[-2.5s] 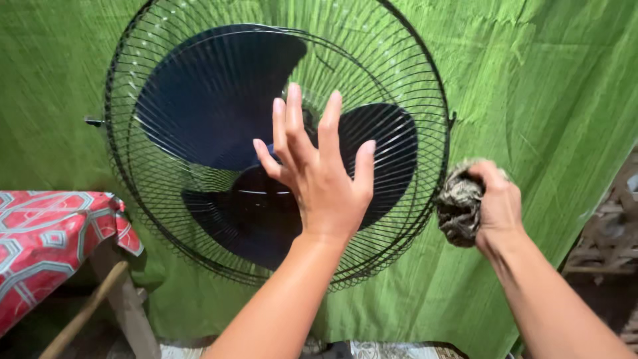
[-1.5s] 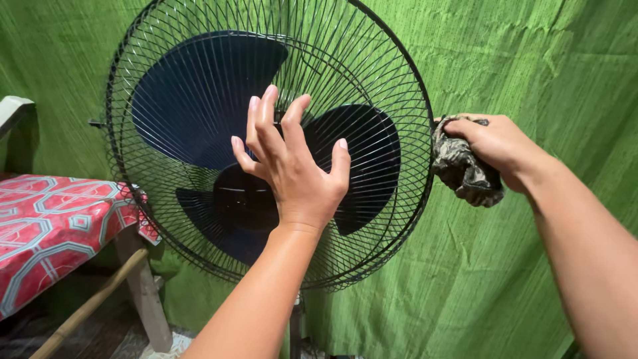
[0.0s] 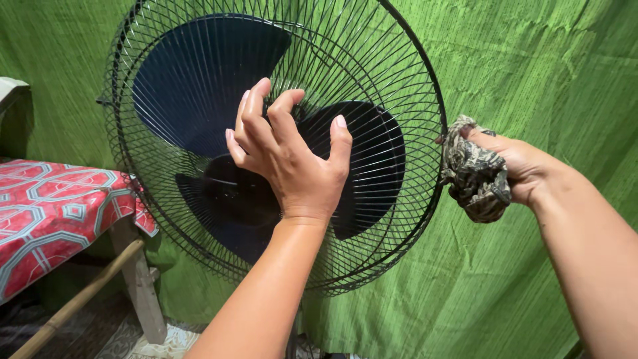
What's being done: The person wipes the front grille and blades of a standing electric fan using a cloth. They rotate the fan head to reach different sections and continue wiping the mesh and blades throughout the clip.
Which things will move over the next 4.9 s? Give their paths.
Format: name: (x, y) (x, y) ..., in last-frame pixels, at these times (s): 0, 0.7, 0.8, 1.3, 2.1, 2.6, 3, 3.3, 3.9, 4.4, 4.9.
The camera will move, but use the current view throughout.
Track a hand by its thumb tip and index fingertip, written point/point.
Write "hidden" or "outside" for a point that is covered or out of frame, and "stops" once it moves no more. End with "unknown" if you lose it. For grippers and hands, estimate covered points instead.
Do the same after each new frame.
camouflage cloth with black and blue waistband: (476, 172) (476, 172) (475, 174) (481, 127) (303, 172) (156, 165) (135, 157) (167, 137) (128, 175) (147, 146) (161, 145)
black standing fan with blue blades: (277, 140) (276, 139) (276, 138) (270, 141) (261, 149) (269, 145) (269, 145) (269, 145) (263, 149) (261, 142) (260, 143)
left hand: (341, 120)/(298, 94) (342, 117)/(292, 92) (339, 117)/(289, 92) (303, 143)/(251, 97) (217, 185)/(201, 141) (133, 184)/(162, 167) (119, 154)/(105, 139) (193, 157)/(151, 119) (125, 170)/(99, 147) (125, 129)/(119, 109) (140, 118)/(148, 94)
right hand: (465, 128)/(448, 141) (451, 129)/(443, 140) (450, 130)/(440, 140) (510, 77)/(525, 83) (300, 163)/(314, 162) (146, 168)/(159, 149) (182, 182)/(194, 126) (223, 188)/(228, 113) (209, 159)/(246, 118) (195, 135)/(209, 70) (185, 126)/(215, 71)

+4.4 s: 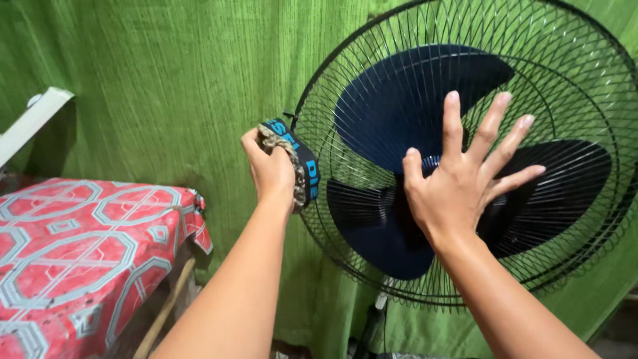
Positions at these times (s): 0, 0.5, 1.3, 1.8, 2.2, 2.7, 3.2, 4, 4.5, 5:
camouflage cloth with black and blue waistband: (293, 163) (296, 160) (293, 159) (288, 159) (287, 163) (286, 164) (286, 172) (297, 172) (292, 178) (279, 184)
left hand: (276, 146)/(263, 125) (282, 134)/(280, 109) (284, 132)/(280, 103) (282, 129)/(292, 110) (276, 138)/(272, 110) (264, 123)/(284, 105) (268, 111)/(273, 129) (286, 119)/(288, 127) (294, 128)/(293, 134) (285, 128)/(290, 141)
right hand: (409, 154)/(451, 94) (398, 145)/(454, 95) (394, 148)/(449, 100) (349, 146)/(406, 89) (325, 152)/(377, 96) (329, 147)/(384, 96) (332, 149)/(379, 99) (326, 140)/(386, 101) (327, 140)/(388, 100) (327, 147)/(371, 104)

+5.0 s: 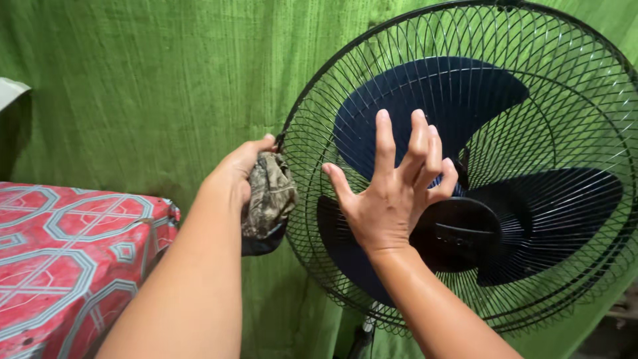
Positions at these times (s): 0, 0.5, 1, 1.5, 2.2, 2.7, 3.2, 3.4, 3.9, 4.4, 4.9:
camouflage cloth with black and blue waistband: (267, 201) (261, 207) (293, 206) (386, 194) (483, 204) (451, 206) (447, 196) (480, 167) (362, 234) (375, 183) (328, 227)
black standing fan with blue blades: (454, 177) (449, 177) (466, 180) (480, 182) (480, 182) (468, 182) (466, 182) (474, 186) (467, 182) (465, 189) (463, 186)
left hand: (274, 138)/(281, 153) (271, 144)/(267, 157) (273, 145)/(267, 152) (363, 141)/(351, 142) (262, 176)/(249, 192) (260, 179)/(270, 186) (265, 185)/(271, 205) (269, 188)/(275, 203) (267, 190)/(273, 209) (266, 191)/(268, 209) (267, 193)/(268, 210)
right hand: (328, 164)/(383, 116) (325, 163)/(390, 115) (338, 167)/(375, 122) (393, 226)/(409, 169) (458, 209)/(535, 155) (441, 208)/(475, 172) (464, 194)/(463, 160) (477, 161)/(519, 117) (369, 253)/(347, 229) (385, 194)/(375, 164) (343, 252)/(316, 227)

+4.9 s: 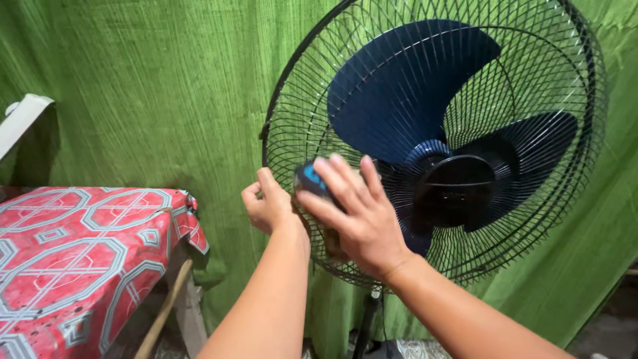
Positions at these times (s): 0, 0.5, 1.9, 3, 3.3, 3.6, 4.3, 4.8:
camouflage cloth with black and blue waistband: (315, 189) (285, 148) (266, 107) (330, 135) (319, 196) (333, 191) (459, 160) (496, 203)
black standing fan with blue blades: (431, 145) (423, 150) (420, 150) (428, 146) (425, 149) (433, 154) (449, 142) (450, 146)
left hand: (265, 169)/(268, 185) (256, 174)/(265, 178) (265, 163)/(273, 176) (257, 168)/(268, 182) (254, 172)/(266, 187) (259, 163)/(251, 171) (415, 142)/(335, 104) (410, 139)/(332, 107)
right hand: (331, 211)/(304, 189) (285, 184)/(277, 160) (261, 136)/(255, 119) (301, 166)/(326, 124) (327, 222)/(310, 211) (342, 216)/(320, 193) (435, 191)/(477, 142) (490, 212)/(521, 175)

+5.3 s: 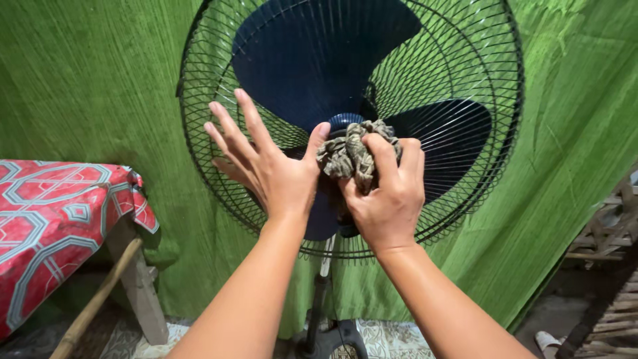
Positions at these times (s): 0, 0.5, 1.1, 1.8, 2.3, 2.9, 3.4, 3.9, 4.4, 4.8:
camouflage cloth with black and blue waistband: (357, 157) (370, 160) (393, 116) (369, 198) (378, 115) (340, 166) (312, 168) (300, 155) (316, 157) (314, 206)
black standing fan with blue blades: (347, 122) (348, 120) (351, 119) (355, 120) (360, 124) (350, 125) (350, 125) (350, 125) (352, 123) (347, 124)
left hand: (326, 126)/(239, 94) (324, 126)/(240, 94) (318, 124)/(234, 101) (315, 126)/(235, 107) (306, 129)/(236, 116) (291, 158)/(252, 134) (315, 167)/(301, 151) (291, 138)/(266, 128) (312, 183)/(320, 145) (306, 229)/(312, 194)
right hand: (350, 175)/(368, 139) (362, 170)/(387, 140) (387, 138)/(408, 106) (369, 214)/(376, 184) (378, 142)/(388, 111) (335, 182)/(359, 147) (323, 204)/(323, 160) (387, 170)/(424, 125) (374, 177)/(404, 131) (371, 175)/(399, 133)

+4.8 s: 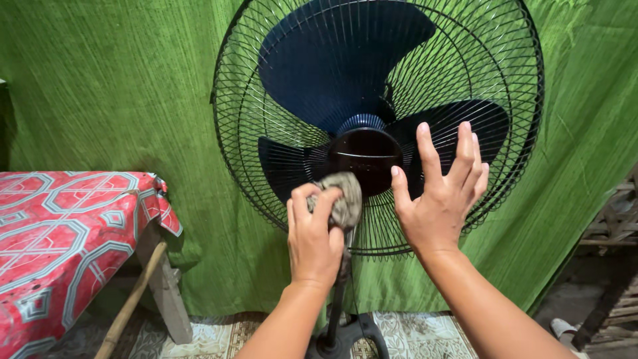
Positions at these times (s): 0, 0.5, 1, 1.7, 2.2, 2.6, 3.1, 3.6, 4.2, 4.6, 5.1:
camouflage cloth with black and blue waistband: (339, 202) (378, 170) (307, 152) (301, 180) (271, 133) (287, 152) (270, 176) (284, 156) (300, 148) (321, 194) (310, 226)
black standing fan with blue blades: (369, 122) (376, 117) (379, 123) (359, 120) (363, 118) (363, 121) (365, 121) (364, 124) (362, 124) (359, 124) (356, 128)
left hand: (332, 225)/(337, 191) (366, 189)/(378, 161) (308, 180)/(302, 141) (295, 212)/(300, 169) (275, 155)/(260, 117) (291, 170)/(282, 137) (269, 189)/(262, 160) (288, 169)/(280, 139) (296, 172)/(294, 133) (314, 214)/(324, 186) (304, 202)/(296, 190)
right hand: (394, 170)/(423, 128) (398, 185)/(408, 137) (378, 181)/(400, 132) (327, 169)/(364, 131) (330, 175)/(365, 124) (331, 166)/(361, 130) (332, 169)/(364, 129) (334, 168)/(370, 132) (356, 163)/(367, 134) (371, 168)/(369, 135) (351, 202)/(356, 160)

